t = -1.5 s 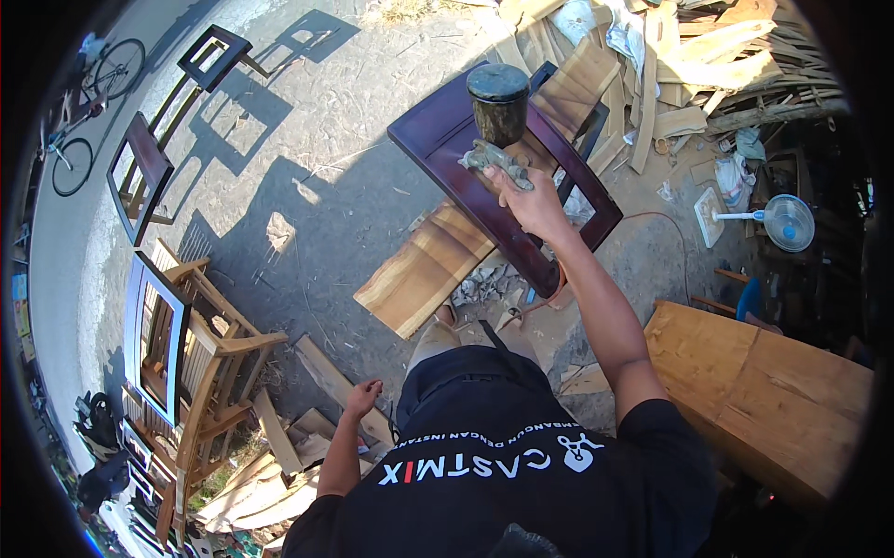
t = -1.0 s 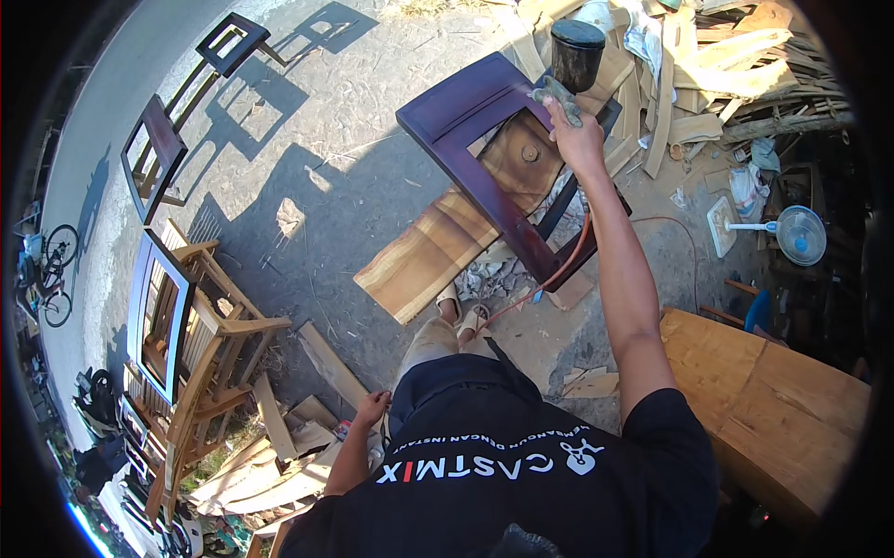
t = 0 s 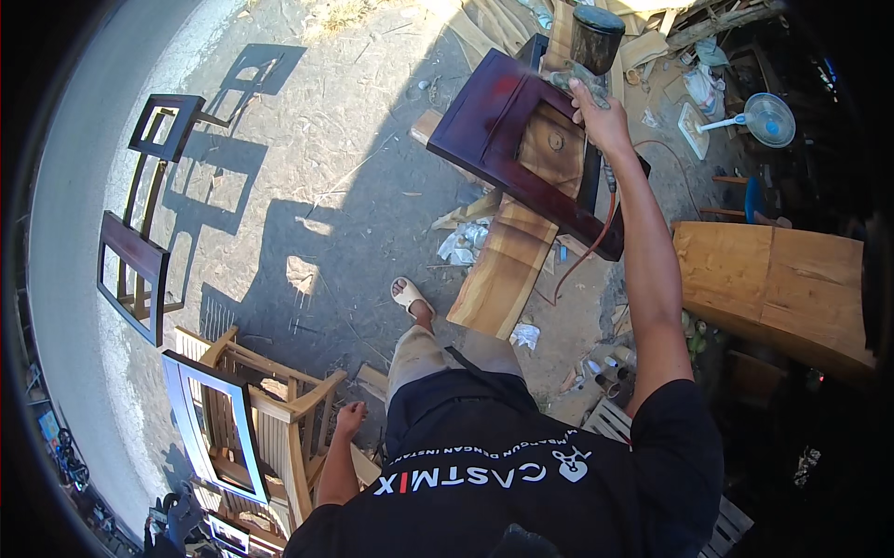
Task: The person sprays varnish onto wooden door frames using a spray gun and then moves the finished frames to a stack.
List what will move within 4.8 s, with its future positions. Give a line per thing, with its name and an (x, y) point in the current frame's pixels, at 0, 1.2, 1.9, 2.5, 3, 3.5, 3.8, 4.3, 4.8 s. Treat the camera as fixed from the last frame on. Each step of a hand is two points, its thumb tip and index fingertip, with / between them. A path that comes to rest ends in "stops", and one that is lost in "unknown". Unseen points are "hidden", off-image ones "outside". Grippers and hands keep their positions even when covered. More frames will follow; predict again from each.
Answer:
spray gun with black paint cup: (588, 64) (545, 71) (528, 71) (546, 89) (523, 187) (636, 284) (655, 301) (617, 326) (629, 346)
left hand: (364, 402)/(364, 403) (367, 390)/(364, 388) (315, 332)/(317, 334) (321, 350)/(320, 349) (306, 305)/(307, 307) (303, 315)/(302, 316) (301, 311)/(301, 313) (330, 298)/(329, 295) (377, 331)/(370, 331)
right hand: (574, 83)/(579, 109) (534, 96)/(543, 123) (504, 93)/(514, 121) (523, 112)/(529, 145) (485, 214)/(490, 222) (606, 280)/(596, 289) (621, 297)/(611, 312) (590, 331)/(575, 324) (597, 356)/(583, 351)

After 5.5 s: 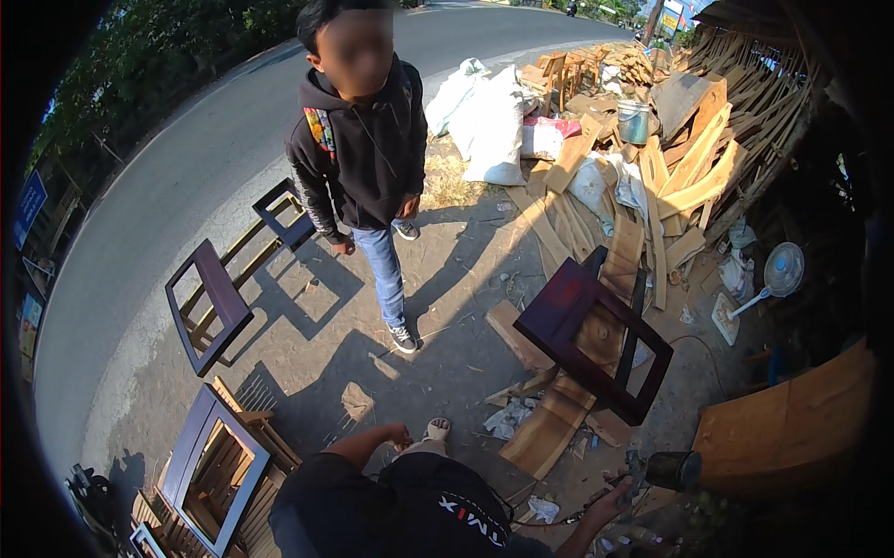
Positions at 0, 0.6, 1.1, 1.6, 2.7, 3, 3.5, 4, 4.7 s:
spray gun with black paint cup: (658, 472) (662, 478) (631, 513) (616, 547) (641, 508) (635, 512) (628, 471) (596, 405) (504, 324)
left hand: (415, 442)/(408, 447) (456, 406)/(439, 416) unknown
right hand: (631, 478)/(617, 477) (628, 478)/(616, 473) (597, 509)/(585, 504) (587, 538)/(574, 535) (614, 510)/(604, 504) (605, 514)/(597, 507) (588, 473)/(579, 467) (554, 421)/(557, 416) (489, 360)/(494, 366)

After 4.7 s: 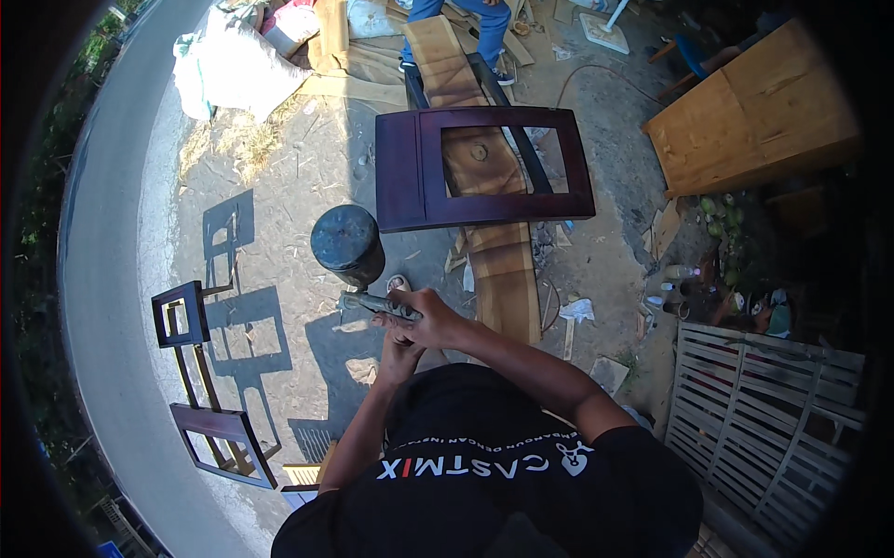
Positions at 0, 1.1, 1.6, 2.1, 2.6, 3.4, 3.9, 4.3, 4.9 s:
spray gun with black paint cup: (359, 271) (481, 133) (554, 131) (617, 136) (476, 113) (561, 95) (614, 109) (630, 170) (624, 177)
left hand: (429, 337)/(431, 333) (335, 335)/(337, 336) (343, 334)/(345, 336) (336, 324)/(337, 328) (336, 315)/(337, 321) (331, 318)/(331, 323) (330, 310)/(330, 315) (332, 303)/(332, 308) (330, 298)/(330, 302)
right hand: (378, 322)/(392, 314) (454, 158)/(462, 170) (528, 146)/(532, 159) (582, 143)/(590, 164) (449, 139)/(459, 153) (530, 106)/(542, 129) (583, 118)/(589, 148) (594, 175)/(598, 200) (587, 185)/(588, 212)

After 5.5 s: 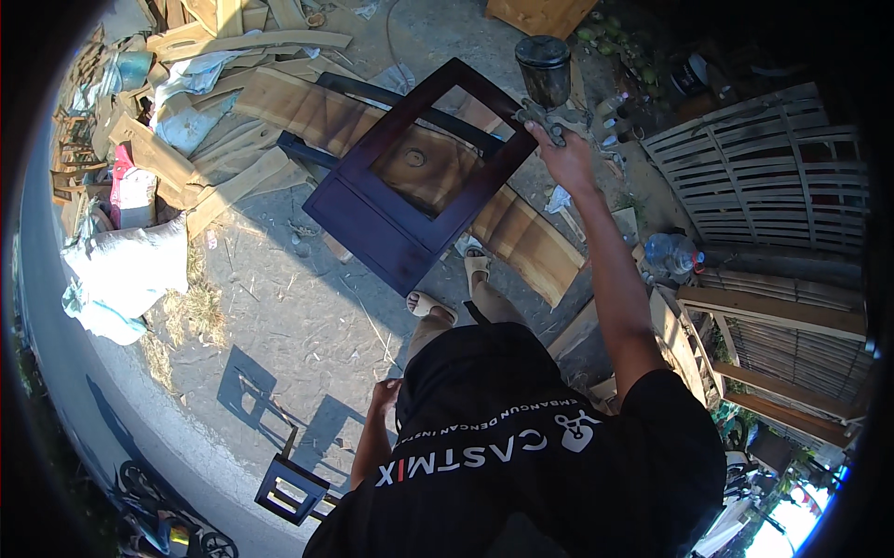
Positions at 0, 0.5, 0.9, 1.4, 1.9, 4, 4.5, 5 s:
spray gun with black paint cup: (543, 89) (556, 87) (488, 75) (399, 139) (482, 54) (619, 141) (557, 188) (604, 166)
left hand: (399, 377)/(402, 379) (383, 364)/(385, 365) (401, 385)/(402, 388) (399, 371)/(401, 374) (404, 380)/(406, 383) (491, 377)/(488, 376) (487, 384)/(487, 386) (554, 299)/(549, 296)
right hand: (531, 126)/(547, 138) (533, 119)/(545, 133) (477, 113)/(488, 114) (405, 185)/(412, 185) (465, 82)/(481, 94) (613, 178)/(612, 181) (568, 238)/(560, 232) (618, 217)/(608, 216)

